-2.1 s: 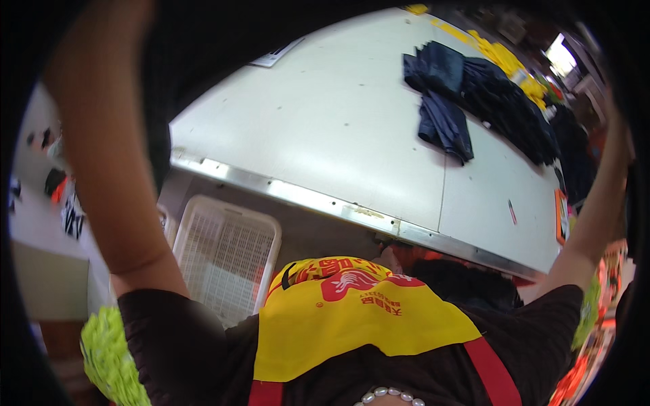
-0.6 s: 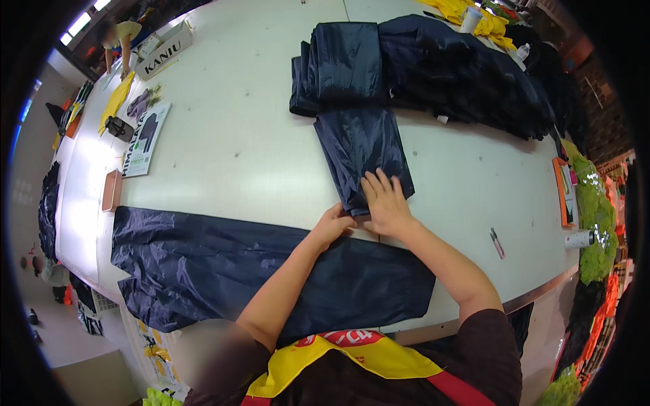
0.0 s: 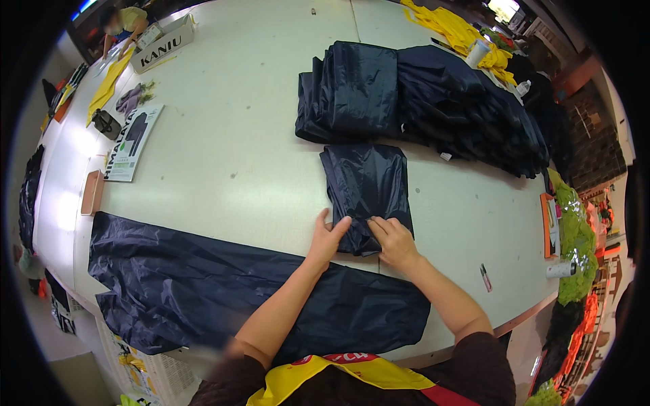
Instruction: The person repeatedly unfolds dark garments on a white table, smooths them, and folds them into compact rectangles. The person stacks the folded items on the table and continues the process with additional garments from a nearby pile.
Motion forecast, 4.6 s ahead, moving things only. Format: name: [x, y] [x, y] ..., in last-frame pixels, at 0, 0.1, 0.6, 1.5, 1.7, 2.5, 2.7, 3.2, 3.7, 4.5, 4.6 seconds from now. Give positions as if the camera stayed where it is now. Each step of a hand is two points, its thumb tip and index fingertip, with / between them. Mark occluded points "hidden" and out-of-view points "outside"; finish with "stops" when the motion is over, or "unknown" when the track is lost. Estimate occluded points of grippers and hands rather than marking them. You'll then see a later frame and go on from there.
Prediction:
navy rain pants: [249, 289] [249, 289] [249, 289] [249, 289] [249, 289] [262, 293] [235, 286] [224, 270] [229, 267] [247, 269] [243, 271]
stack of folded navy pants: [368, 195] [363, 196] [363, 189] [337, 85] [337, 81] [333, 69] stops
left hand: [347, 218]/[337, 211] [357, 223]/[342, 212] [362, 229]/[355, 184] [316, 88]/[286, 82] [313, 91]/[298, 86] [213, 271]/[205, 258] [226, 322]/[208, 308] [157, 325]/[139, 325] [101, 273]/[98, 281] [132, 318]/[131, 320] [129, 320]/[129, 319]
right hand: [380, 243]/[373, 220] [372, 248]/[367, 220] [385, 219]/[392, 162] [358, 79]/[359, 70] [359, 74]/[362, 69] [369, 286]/[370, 248] [386, 278]/[389, 246] [326, 327]/[321, 300] [374, 282]/[373, 272] [383, 316]/[393, 300] [386, 315]/[394, 300]

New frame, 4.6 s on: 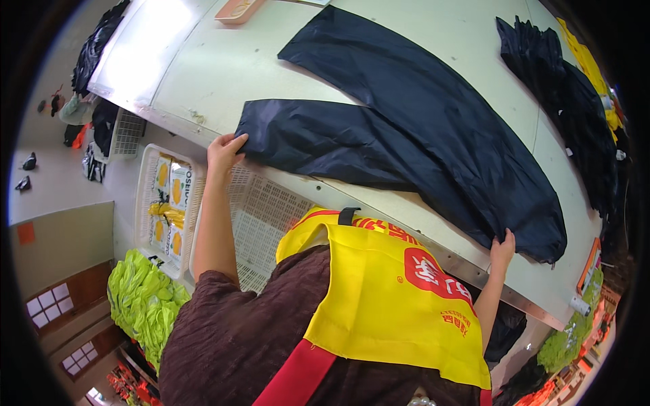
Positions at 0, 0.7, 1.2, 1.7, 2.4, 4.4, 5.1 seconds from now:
navy rain pants: [416, 137] [434, 104] [417, 136] [415, 126] [396, 158] [430, 154] [437, 142]
left hand: [246, 137]/[239, 139] outside [230, 128]/[231, 124] [293, 45]/[284, 57] [232, 161]/[228, 162] [205, 99]/[208, 97] [278, 114]/[282, 114]
right hand: [498, 237]/[509, 228] [539, 224]/[542, 210] [493, 243]/[507, 221] [491, 243]/[504, 222] [494, 242]/[503, 219] [473, 264]/[479, 243] [543, 238]/[542, 243]

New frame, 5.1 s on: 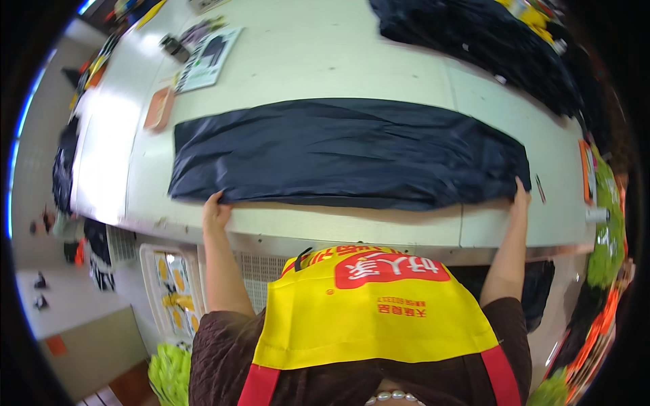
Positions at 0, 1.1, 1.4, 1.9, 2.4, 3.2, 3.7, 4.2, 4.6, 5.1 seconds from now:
navy rain pants: [350, 152] [337, 169] [348, 168] [356, 185] [365, 188] [355, 164] [377, 163] [431, 164] [433, 170] [430, 171]
left hand: [216, 193]/[220, 191] [186, 219]/[172, 208] [182, 210]/[182, 200] [182, 173]/[175, 167] [187, 174]/[173, 171] [196, 190]/[198, 193] [214, 35]/[207, 23] [468, 195]/[479, 180] [413, 177]/[416, 150] [408, 178]/[409, 152]
right hand: [514, 176]/[518, 181] [478, 220]/[473, 194] [490, 207]/[483, 192] [489, 181]/[497, 174] [494, 176]/[504, 163] [349, 187]/[348, 159] [318, 211]/[317, 173] [348, 237]/[348, 216] [516, 180]/[514, 179] [511, 163]/[509, 167]

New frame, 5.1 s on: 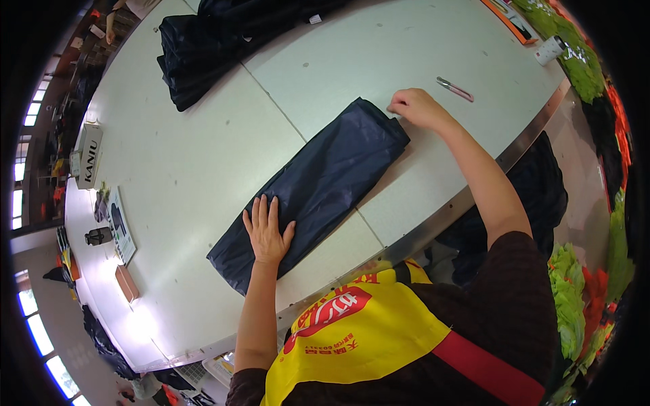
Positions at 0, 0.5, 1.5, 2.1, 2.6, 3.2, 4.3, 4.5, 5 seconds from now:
navy rain pants: [310, 193] [303, 204] [308, 196] [310, 196] [308, 198] [288, 213] [294, 192] [289, 185] [168, 147]
pink thread snips: [455, 89] [455, 89] [415, 108] [402, 112] [442, 93] [452, 100] stops
left hand: [292, 220]/[274, 198] [223, 272]/[215, 268] [216, 286]/[222, 278] [217, 284]/[224, 277] [223, 278]/[226, 273] [235, 259]/[238, 258] [314, 211]/[292, 188] [314, 236]/[289, 201] [203, 173]/[186, 159]
right hand: [393, 103]/[397, 106] [325, 175]/[323, 159] [420, 102]/[424, 112] [398, 107]/[417, 121] [442, 97]/[446, 86] [297, 210]/[286, 186] [347, 173]/[361, 159] [311, 155]/[327, 134] [279, 179]/[278, 158]

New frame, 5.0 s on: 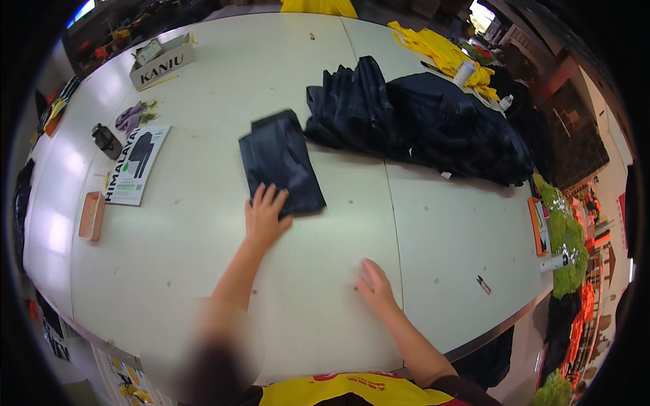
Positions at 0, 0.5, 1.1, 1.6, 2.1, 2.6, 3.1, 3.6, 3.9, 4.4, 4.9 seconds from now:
navy rain pants: [281, 165] [263, 135] [254, 148] [238, 148] [229, 134] [237, 112] stops
stack of folded navy pants: [352, 96] [352, 96] [315, 86] [313, 80] [296, 111] [299, 97] stops
navy rain pants: hidden hidden hidden hidden hidden hidden hidden hidden [467, 377] [516, 376] [464, 392]
left hand: [288, 219]/[285, 192] [259, 180]/[264, 158] [259, 194]/[260, 173] [249, 190]/[247, 170] [226, 175]/[231, 159] [299, 261]/[300, 239] outside/[483, 391] outside outside [518, 382]/[516, 368] outside/[462, 400]
right hand: [360, 281]/[366, 262] [384, 297]/[390, 281] [298, 118]/[306, 92] [300, 100]/[299, 91] [300, 146]/[290, 132] [371, 338]/[371, 324] outside/[398, 405] [458, 387]/[457, 389] [480, 379]/[475, 384] [494, 393]/[490, 396] outside

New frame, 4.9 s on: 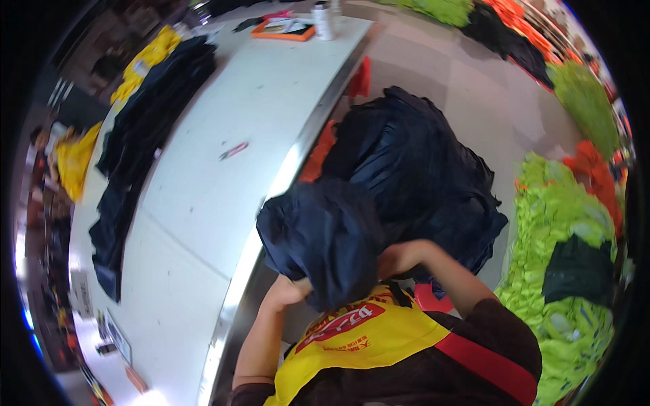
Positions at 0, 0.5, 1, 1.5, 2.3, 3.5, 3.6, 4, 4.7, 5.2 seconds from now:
navy rain pants: [325, 239] [220, 340] outside outside [201, 400] [224, 387] [225, 390] [220, 379] [189, 375] outside
left hand: [316, 273]/[318, 253] [262, 371]/[253, 356] outside outside outside outside/[194, 397] outside/[199, 402] outside outside/[159, 404] outside/[141, 394]
right hand: [374, 274]/[373, 275] [236, 344]/[207, 317] outside/[166, 404] outside [224, 382]/[208, 368] [226, 334]/[214, 324] [220, 325]/[205, 314] [207, 338]/[196, 330] [143, 311]/[136, 296] [184, 402]/[149, 384]

